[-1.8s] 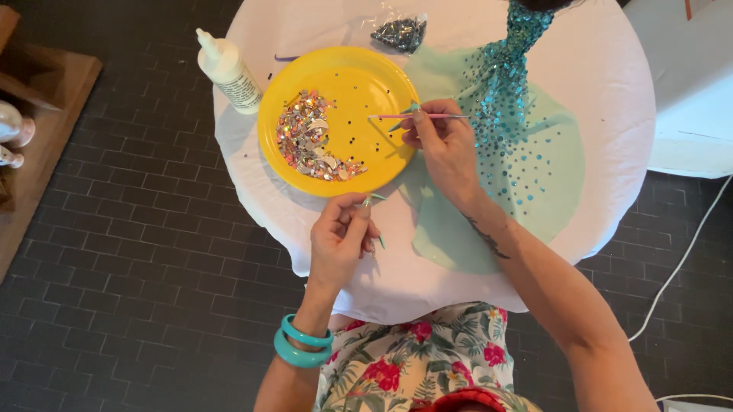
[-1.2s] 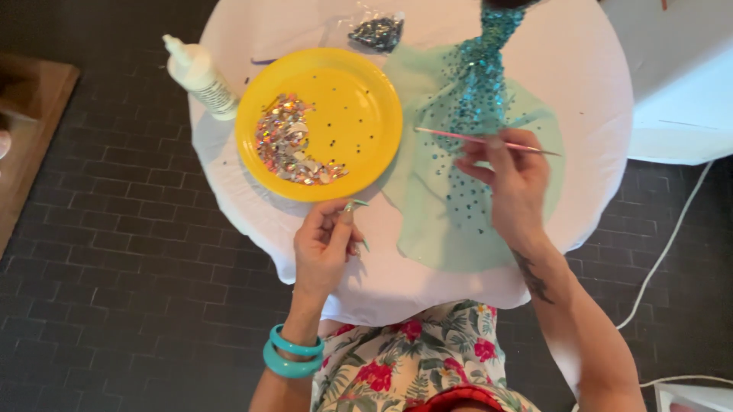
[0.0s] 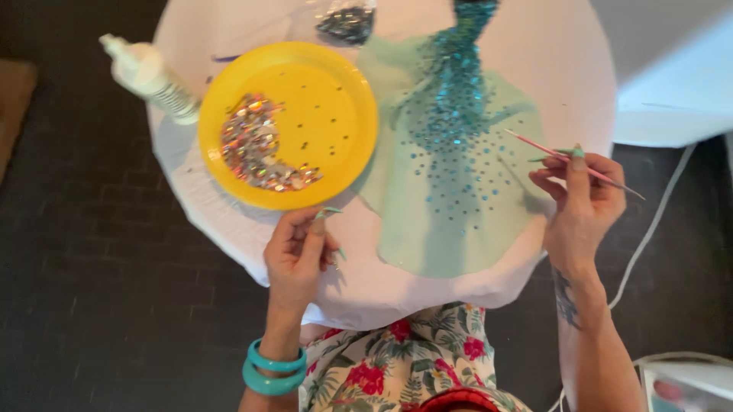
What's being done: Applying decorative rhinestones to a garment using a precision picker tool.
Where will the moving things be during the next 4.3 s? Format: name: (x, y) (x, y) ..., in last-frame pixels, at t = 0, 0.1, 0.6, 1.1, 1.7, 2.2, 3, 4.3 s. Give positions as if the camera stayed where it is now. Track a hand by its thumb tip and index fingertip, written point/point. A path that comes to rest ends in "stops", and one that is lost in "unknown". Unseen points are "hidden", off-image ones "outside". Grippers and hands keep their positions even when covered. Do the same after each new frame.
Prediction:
pink rhinestone picker tool: (575, 164) (545, 162) (382, 142) (386, 145) (390, 141) (389, 144) (576, 160) (455, 139)
right hand: (579, 157)/(579, 160) (544, 157)/(543, 157) (383, 140)/(382, 139) (387, 142)/(386, 142) (392, 137)/(391, 139) (389, 140)/(389, 140) (580, 152)/(579, 157) (452, 134)/(447, 130)

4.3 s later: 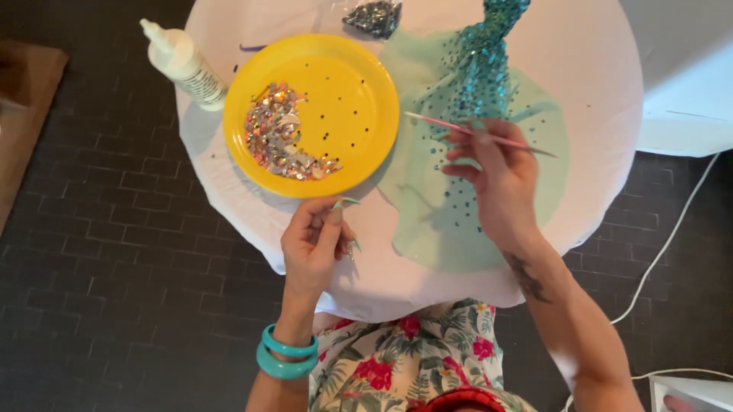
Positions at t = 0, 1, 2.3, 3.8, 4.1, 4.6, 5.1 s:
pink rhinestone picker tool: (480, 134) (364, 89) (357, 85) (588, 146) (598, 148) (401, 98) (383, 83)
right hand: (477, 129)/(472, 124) (355, 85)/(358, 87) (349, 79)/(355, 87) (580, 135)/(580, 140) (593, 134)/(591, 142) (394, 94)/(396, 94) (379, 75)/(380, 84)

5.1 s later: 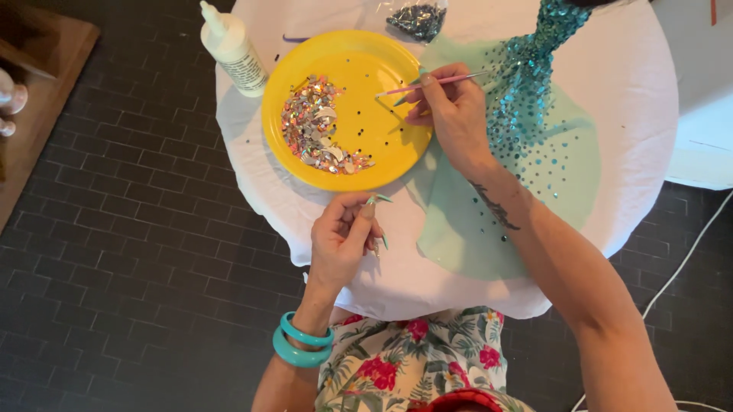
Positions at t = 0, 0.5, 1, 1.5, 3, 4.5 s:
pink rhinestone picker tool: (428, 84) (444, 98) (622, 155) (640, 162) (422, 62) (651, 164)
right hand: (425, 75)/(425, 84) (443, 93)/(443, 96) (620, 145)/(622, 150) (633, 149)/(634, 156) (412, 52)/(414, 66) (646, 151)/(644, 160)

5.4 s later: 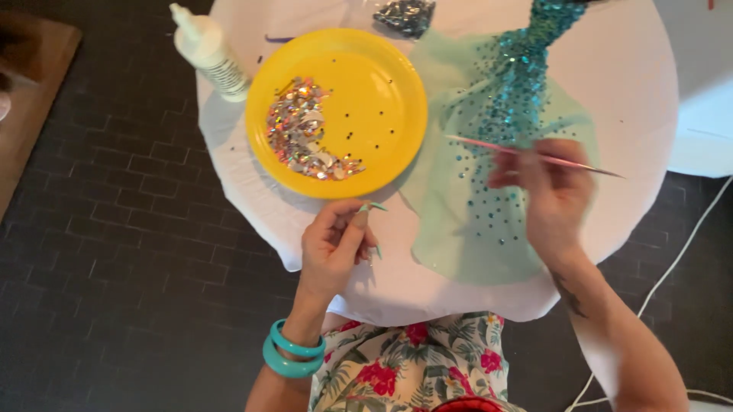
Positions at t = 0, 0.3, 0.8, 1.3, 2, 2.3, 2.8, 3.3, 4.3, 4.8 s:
pink rhinestone picker tool: (533, 156) (390, 77) (382, 48) (396, 63) (653, 164) (664, 160) (655, 157) (647, 166) (398, 99) (394, 91)
right hand: (527, 155)/(537, 149) (386, 73)/(390, 75) (372, 41)/(373, 47) (391, 55)/(392, 63) (654, 150)/(649, 159) (663, 146)/(657, 154) (649, 144)/(645, 148) (647, 151)/(644, 158) (388, 96)/(393, 96) (388, 86)/(392, 90)

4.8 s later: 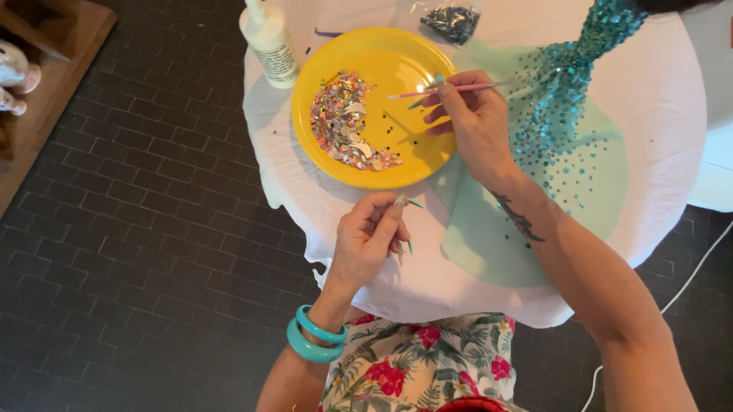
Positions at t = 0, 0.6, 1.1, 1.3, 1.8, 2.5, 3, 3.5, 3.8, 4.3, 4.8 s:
pink rhinestone picker tool: (447, 89) (430, 63) (422, 63) (422, 64) (489, 108) (702, 170) (579, 213) (448, 99) (417, 64) (431, 66) (548, 209)
right hand: (443, 84)/(443, 89) (423, 54)/(427, 63) (412, 56)/(417, 64) (416, 56)/(420, 64) (482, 101)/(484, 102) (701, 157)/(696, 165) (563, 207)/(567, 203) (447, 98)/(453, 94) (408, 56)/(409, 64) (421, 57)/(425, 67) (543, 208)/(545, 199)

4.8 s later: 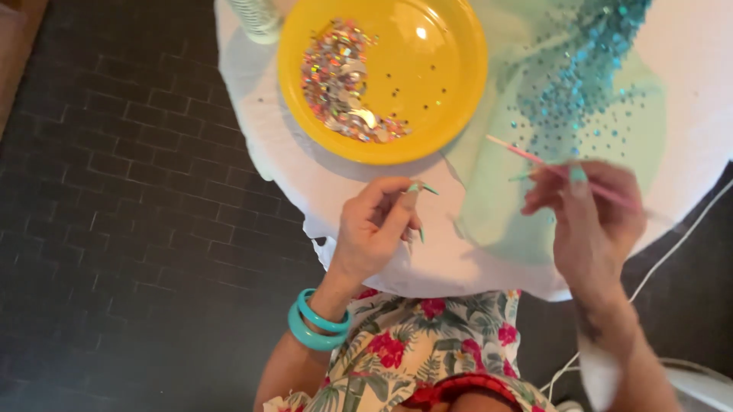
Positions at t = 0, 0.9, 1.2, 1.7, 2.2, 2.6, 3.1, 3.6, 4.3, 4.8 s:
pink rhinestone picker tool: (580, 181) (513, 272) (520, 276) (492, 288) (503, 294) (551, 255) (597, 278) (594, 279) (571, 281) (575, 279)
left hand: (412, 197)/(415, 190) (408, 194)/(416, 184) (408, 195)/(415, 185) (407, 198)/(415, 189) (406, 200)/(414, 192) (404, 199)/(413, 191) (405, 202)/(412, 193) (425, 219)/(428, 191) (512, 269)/(503, 215) (503, 271)/(492, 216)
right hand: (574, 180)/(577, 169) (474, 255)/(483, 249) (477, 257)/(486, 256) (458, 278)/(459, 271) (460, 280)/(467, 283) (515, 230)/(518, 231) (589, 267)/(594, 225) (584, 259)/(559, 249) (555, 262)/(541, 256) (564, 261)/(547, 256)

